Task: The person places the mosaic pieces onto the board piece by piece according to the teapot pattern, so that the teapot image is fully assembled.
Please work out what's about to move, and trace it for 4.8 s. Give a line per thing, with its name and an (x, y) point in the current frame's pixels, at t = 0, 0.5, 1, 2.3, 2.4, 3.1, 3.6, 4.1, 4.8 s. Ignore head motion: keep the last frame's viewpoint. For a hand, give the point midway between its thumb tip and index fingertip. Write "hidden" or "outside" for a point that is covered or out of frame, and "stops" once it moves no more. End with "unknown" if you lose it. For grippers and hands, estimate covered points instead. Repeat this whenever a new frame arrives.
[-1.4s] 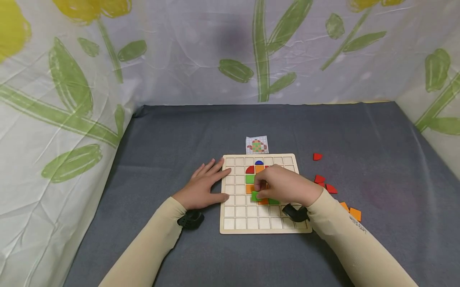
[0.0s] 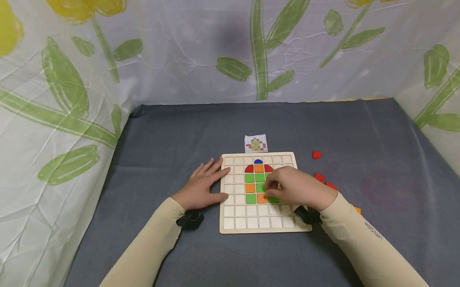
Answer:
orange square tile: hidden hidden hidden (338, 208) (337, 208) (308, 197) (276, 205) (274, 209) (274, 210)
right hand: (261, 194) (291, 193) (322, 199) (329, 209) (328, 208) (303, 197) (272, 204) (269, 207) (290, 199)

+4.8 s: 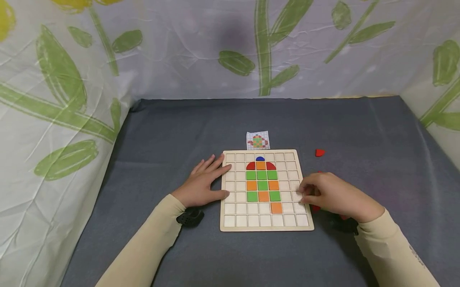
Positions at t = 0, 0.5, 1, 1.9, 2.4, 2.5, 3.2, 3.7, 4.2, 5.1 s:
green square tile: hidden (325, 205) (323, 205) (289, 196) (266, 204) (265, 206) stops
orange square tile: (359, 213) (359, 213) (359, 213) (359, 213) (359, 213) (359, 213) (359, 213) (359, 213) (359, 213) (345, 207)
right hand: (292, 198) (313, 204) (315, 206) (286, 197) (263, 204) (261, 205) (265, 204) (294, 192) (326, 199) (335, 206)

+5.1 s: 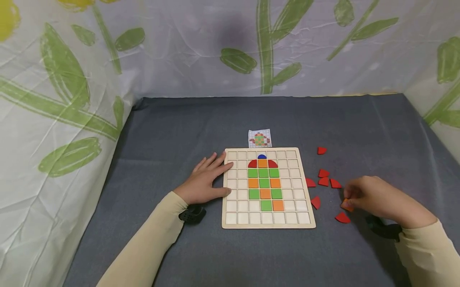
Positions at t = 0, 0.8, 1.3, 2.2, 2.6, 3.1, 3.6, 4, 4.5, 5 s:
orange square tile: (347, 205) (288, 192) (257, 202) (255, 208) stops
right hand: (337, 204) (280, 191) (253, 202) (247, 205) (253, 200) (288, 179) (263, 196) (256, 203) (278, 183) (301, 182)

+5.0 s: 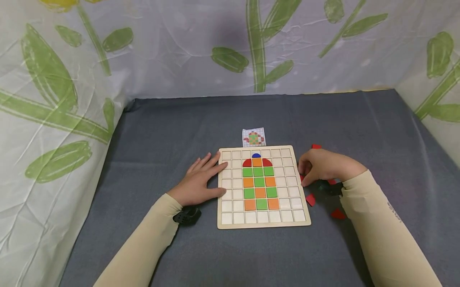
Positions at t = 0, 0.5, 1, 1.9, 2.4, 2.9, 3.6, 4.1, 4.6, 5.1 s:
red quarter-circle tile: (303, 179) (303, 179) (300, 162) (278, 170) stops
red quarter-circle tile: (316, 147) (316, 147) (316, 147) (316, 147) (315, 147) (315, 148) (303, 155) (301, 158) (291, 175) (290, 181)
right hand: (295, 180) (295, 182) (292, 166) (270, 172) (287, 157) (308, 146) (298, 155) (295, 157) (286, 175) (283, 180)

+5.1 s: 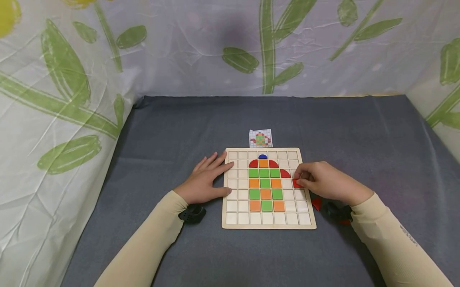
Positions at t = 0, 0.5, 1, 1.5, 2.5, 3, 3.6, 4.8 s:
red quarter-circle tile: (316, 204) (316, 204) (316, 203) (316, 202) (303, 192) (299, 194) stops
right hand: (289, 182) (291, 186) (305, 202) (308, 204) (299, 192) (293, 194) (294, 192) (314, 177)

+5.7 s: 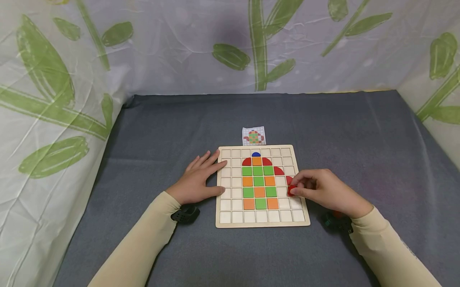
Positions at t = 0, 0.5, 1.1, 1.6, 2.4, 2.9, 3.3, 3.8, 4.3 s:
red quarter-circle tile: (292, 190) (286, 203) (283, 203) (284, 203) (284, 203) (284, 203) (284, 203) (284, 203) hidden
red quarter-circle tile: (319, 181) (319, 181) (319, 181) (318, 182) (317, 182) (316, 182) (306, 179) (268, 172) (242, 180)
right hand: (285, 190) (277, 202) (275, 204) (290, 186) (312, 181) (310, 186) (297, 180) (262, 175) (235, 183)

